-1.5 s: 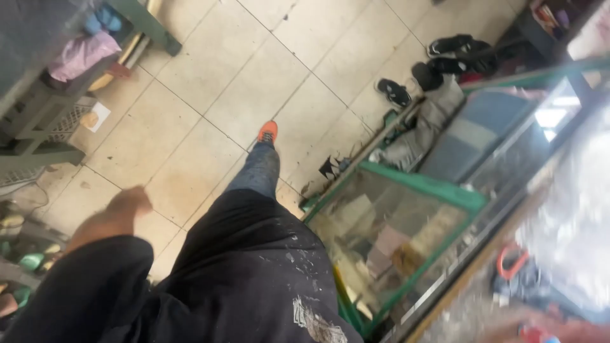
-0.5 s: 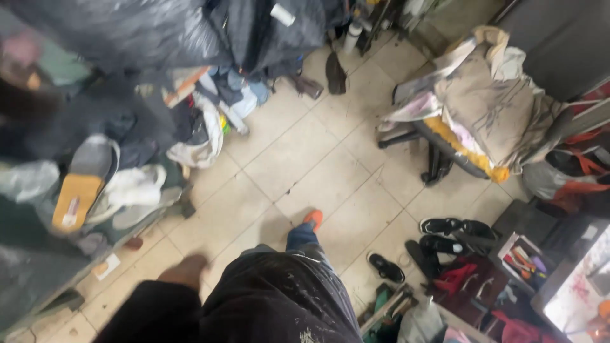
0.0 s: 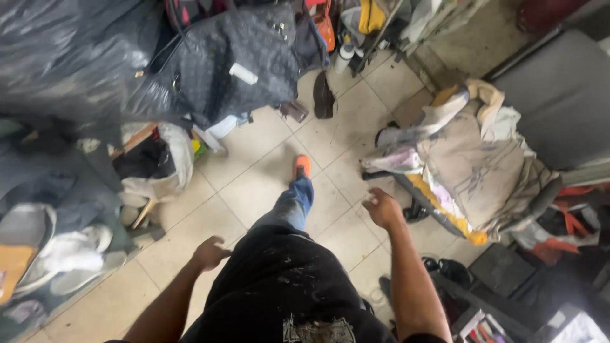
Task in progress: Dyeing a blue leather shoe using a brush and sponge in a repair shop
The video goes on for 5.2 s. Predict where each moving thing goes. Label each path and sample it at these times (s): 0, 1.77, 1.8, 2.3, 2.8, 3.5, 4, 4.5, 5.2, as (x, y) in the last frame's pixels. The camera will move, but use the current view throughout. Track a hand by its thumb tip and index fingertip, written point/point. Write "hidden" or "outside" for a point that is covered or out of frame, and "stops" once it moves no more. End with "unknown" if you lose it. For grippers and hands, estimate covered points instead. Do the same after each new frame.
left hand: (233, 252)/(221, 244) (349, 116)/(340, 120) (350, 121)/(342, 125) (359, 133)/(350, 130) (353, 121)/(343, 127) (359, 118)/(350, 127) (362, 118)/(352, 117) (373, 115)/(364, 125) (363, 129)/(358, 129)

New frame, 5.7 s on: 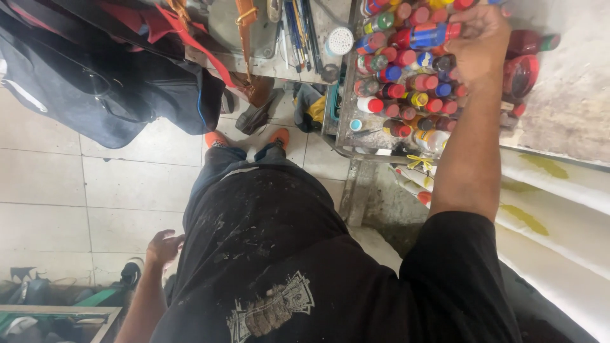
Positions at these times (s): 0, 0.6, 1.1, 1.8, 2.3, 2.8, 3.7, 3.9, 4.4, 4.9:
dye bottle with orange label and red cap: (429, 36) (453, 56) (310, 147) (197, 186) (231, 174) (280, 169) (268, 197) (274, 197) (295, 188) (300, 165)
left hand: (183, 234)/(178, 229) (167, 222)/(165, 212) (196, 170)/(190, 128) (200, 204)/(173, 161) (232, 192)/(216, 157) (272, 191)/(264, 161) (279, 199)/(284, 178) (280, 201)/(284, 181) (300, 193)/(303, 176) (312, 173)/(311, 153)
right hand: (448, 43)/(459, 18) (474, 68)/(491, 50) (343, 151)/(341, 162) (225, 194)/(199, 181) (247, 183)/(240, 162) (293, 176)/(300, 153) (252, 211)/(269, 193) (259, 208)/(280, 194) (298, 186)/(308, 184) (399, 130)/(407, 120)

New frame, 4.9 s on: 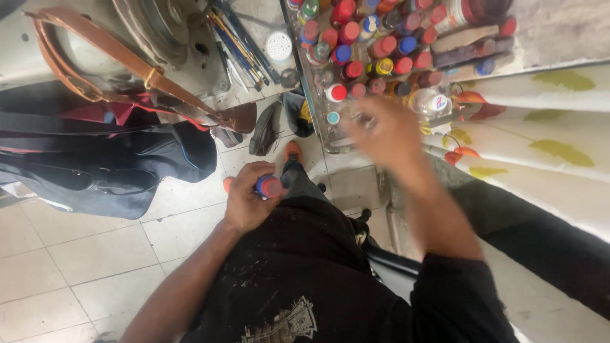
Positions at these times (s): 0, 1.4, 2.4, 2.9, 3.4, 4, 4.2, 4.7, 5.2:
dye bottle with orange label and red cap: (268, 187) (248, 181) (248, 187) (302, 53) hidden hidden hidden hidden hidden
blue dye bottle with white label: hidden outside outside (453, 64) (441, 159) (349, 125) (170, 181) outside outside
red bottle cap: hidden hidden hidden (485, 69) (462, 171) (383, 127) (207, 161) hidden hidden
left hand: (284, 189)/(273, 171) (263, 180)/(251, 169) (266, 186)/(251, 173) (315, 69)/(301, 41) (376, 63)/(383, 43) (285, 134)/(287, 104) (185, 205)/(162, 178) outside outside
right hand: (343, 117)/(350, 102) outside outside (479, 71)/(494, 61) (460, 176)/(477, 165) (369, 142)/(385, 126) (197, 190)/(194, 174) outside outside

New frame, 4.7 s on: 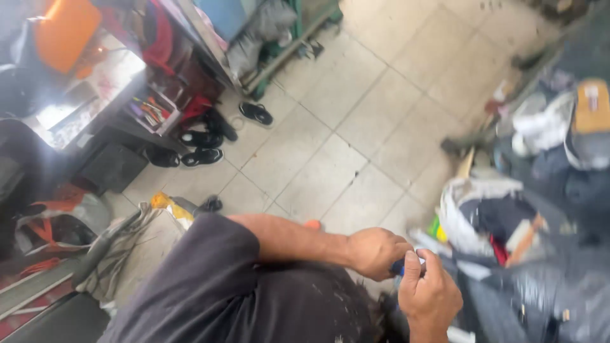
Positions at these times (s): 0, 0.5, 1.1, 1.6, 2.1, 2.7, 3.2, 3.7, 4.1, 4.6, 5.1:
blue dye bottle with white label: (402, 266) (419, 118) outside outside outside outside outside outside outside stops
left hand: (395, 272)/(407, 260) (419, 141)/(432, 138) outside outside outside outside outside outside outside outside outside
right hand: (413, 258)/(422, 252) (426, 94)/(424, 90) outside outside outside outside outside outside outside outside outside

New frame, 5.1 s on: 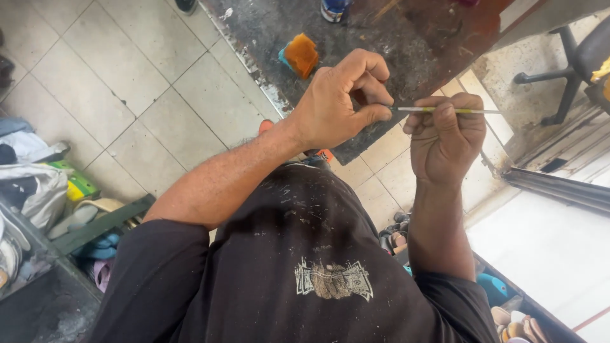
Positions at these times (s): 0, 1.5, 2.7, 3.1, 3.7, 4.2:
thin yellow paintbrush: (446, 111) (131, 194) outside outside outside hidden
orange-handled scissors: hidden hidden outside outside outside (9, 175)
left hand: (389, 113)/(380, 81) (118, 183)/(102, 166) outside outside outside (6, 141)/outside
right hand: (443, 105)/(443, 110) (114, 197)/(118, 192) outside (208, 94)/(198, 46) outside/(2, 135) (16, 177)/(52, 165)

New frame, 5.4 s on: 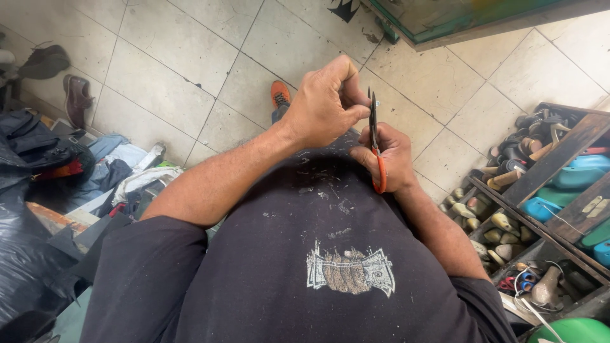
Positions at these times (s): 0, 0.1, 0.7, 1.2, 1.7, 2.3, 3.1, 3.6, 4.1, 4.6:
thin yellow paintbrush: hidden hidden hidden (342, 127) (337, 95) outside hidden outside outside outside
orange-handled scissors: (376, 145) (375, 145) (383, 142) (421, 127) outside outside stops
left hand: (356, 109)/(349, 96) (357, 109)/(349, 95) (362, 116)/(351, 99) (375, 95)/(371, 70) (362, 49)/(355, 30) outside outside outside outside unknown
right hand: (351, 150)/(365, 148) (350, 150)/(364, 149) (357, 143)/(369, 148) (402, 132)/(418, 125) outside outside unknown

